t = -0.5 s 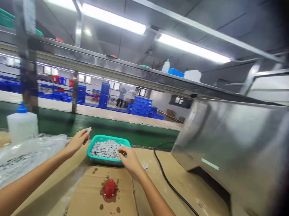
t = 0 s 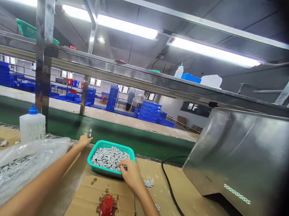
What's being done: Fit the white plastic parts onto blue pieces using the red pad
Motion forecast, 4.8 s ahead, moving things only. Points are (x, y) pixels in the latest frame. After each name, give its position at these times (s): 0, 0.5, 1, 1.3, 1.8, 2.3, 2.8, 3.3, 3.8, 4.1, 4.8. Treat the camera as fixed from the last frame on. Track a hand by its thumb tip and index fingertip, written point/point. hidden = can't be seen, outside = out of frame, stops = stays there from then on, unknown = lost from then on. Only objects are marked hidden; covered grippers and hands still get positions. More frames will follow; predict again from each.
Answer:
blue piece with white tip: (90, 134) (56, 127) (56, 127) (56, 127) (56, 127) (56, 127) (56, 127) (56, 127) hidden hidden hidden
left hand: (93, 136)/(91, 132) (107, 160)/(114, 152) (107, 152)/(112, 151) (105, 153)/(110, 151) (107, 151)/(109, 153) (103, 152)/(109, 150) (106, 152)/(110, 149) (109, 161)/(116, 156) (117, 156)/(124, 149) (122, 156)/(122, 157) (121, 156)/(121, 159)
right hand: (123, 165)/(117, 166) (118, 166)/(113, 157) (123, 164)/(116, 159) (123, 165)/(117, 158) (124, 166)/(117, 157) (123, 162)/(119, 159) (124, 157)/(123, 155) (126, 153)/(127, 151) (124, 155)/(124, 155) (122, 156)/(123, 155) (122, 159)/(119, 159)

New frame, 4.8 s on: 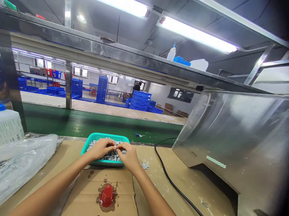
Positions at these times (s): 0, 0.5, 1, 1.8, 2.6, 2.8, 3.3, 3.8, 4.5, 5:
blue piece with white tip: (138, 135) (138, 135) (132, 134) (92, 154) (92, 157) (93, 158) (98, 167) (106, 180) (106, 181) (108, 179)
small white plastic part: (116, 147) (118, 149) (115, 159) (109, 185) (107, 188) (108, 187) (108, 182) (114, 174) (109, 177) (111, 174)
left hand: (117, 146)/(118, 149) (122, 133)/(123, 128) (135, 135)/(134, 133) (104, 151)/(106, 145) (99, 156)/(101, 149) (100, 156)/(101, 149) (103, 169)/(104, 162) (111, 183)/(111, 175) (112, 183)/(112, 177) (114, 179)/(114, 175)
right hand: (119, 149)/(115, 149) (119, 150)/(116, 150) (120, 153)/(118, 154) (116, 185)/(111, 187) (114, 188)/(107, 192) (115, 187)/(108, 190) (115, 184)/(107, 187) (120, 177)/(115, 176) (119, 181)/(113, 181) (117, 193)/(112, 182)

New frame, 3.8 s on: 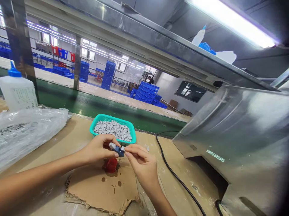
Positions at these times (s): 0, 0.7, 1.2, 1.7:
blue piece with white tip: (118, 150) (119, 151) (122, 148) (111, 120)
left hand: (120, 155)/(119, 149) (120, 155)/(120, 151) (125, 151)/(124, 148) (110, 119)/(116, 118)
right hand: (128, 152)/(124, 150) (127, 154)/(122, 153) (126, 162)/(122, 153) (133, 152)/(140, 135)

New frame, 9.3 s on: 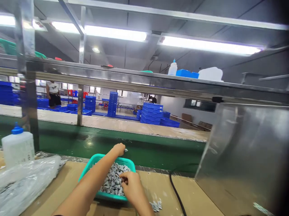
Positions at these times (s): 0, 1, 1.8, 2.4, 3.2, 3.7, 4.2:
blue piece with white tip: (125, 150) (99, 164) (88, 169) (95, 168) (101, 167) (90, 175) (92, 185)
small white plastic part: hidden hidden (98, 176) outside hidden hidden outside
left hand: (127, 152)/(126, 150) (104, 168)/(104, 174) (98, 175)/(99, 175) (98, 162)/(100, 172) (100, 173)/(104, 165) (86, 185)/(87, 179) (88, 199)/(91, 184)

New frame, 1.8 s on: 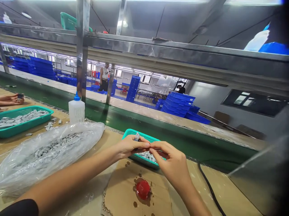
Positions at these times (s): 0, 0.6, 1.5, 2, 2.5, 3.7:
blue piece with white tip: (137, 139) (136, 138) (142, 141) (137, 144) (140, 151) (138, 153)
small white plastic part: (149, 146) (150, 187) hidden hidden (155, 174) (142, 152)
left hand: (153, 145)/(149, 146) (144, 137)/(144, 144) (149, 145)/(148, 140) (141, 150)/(139, 146) (144, 159)/(142, 151) (143, 147)/(145, 146)
right hand: (152, 148)/(149, 149) (158, 189)/(153, 190) unknown

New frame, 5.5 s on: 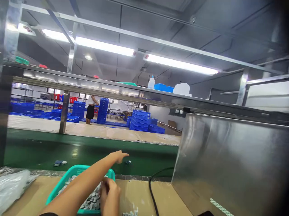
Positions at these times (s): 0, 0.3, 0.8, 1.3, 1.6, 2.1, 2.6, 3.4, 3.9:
blue piece with white tip: (128, 162) (121, 157) (109, 150) (33, 194) (16, 193) (31, 201) (40, 205) (36, 211) outside
small white plastic part: hidden hidden (104, 177) (66, 193) (57, 193) outside outside outside (68, 201)
left hand: (125, 158)/(124, 154) (127, 170)/(127, 168) (112, 154)/(113, 154) (69, 198)/(63, 191) (54, 198)/(51, 190) (60, 195)/(62, 188) (63, 200)/(69, 193) (60, 204)/(71, 190) (57, 215)/(51, 205)
right hand: (105, 184)/(98, 181) (108, 189)/(101, 182) (105, 178)/(104, 174) (71, 193)/(63, 202) (64, 196)/(52, 200) outside outside outside (68, 204)/(70, 201)

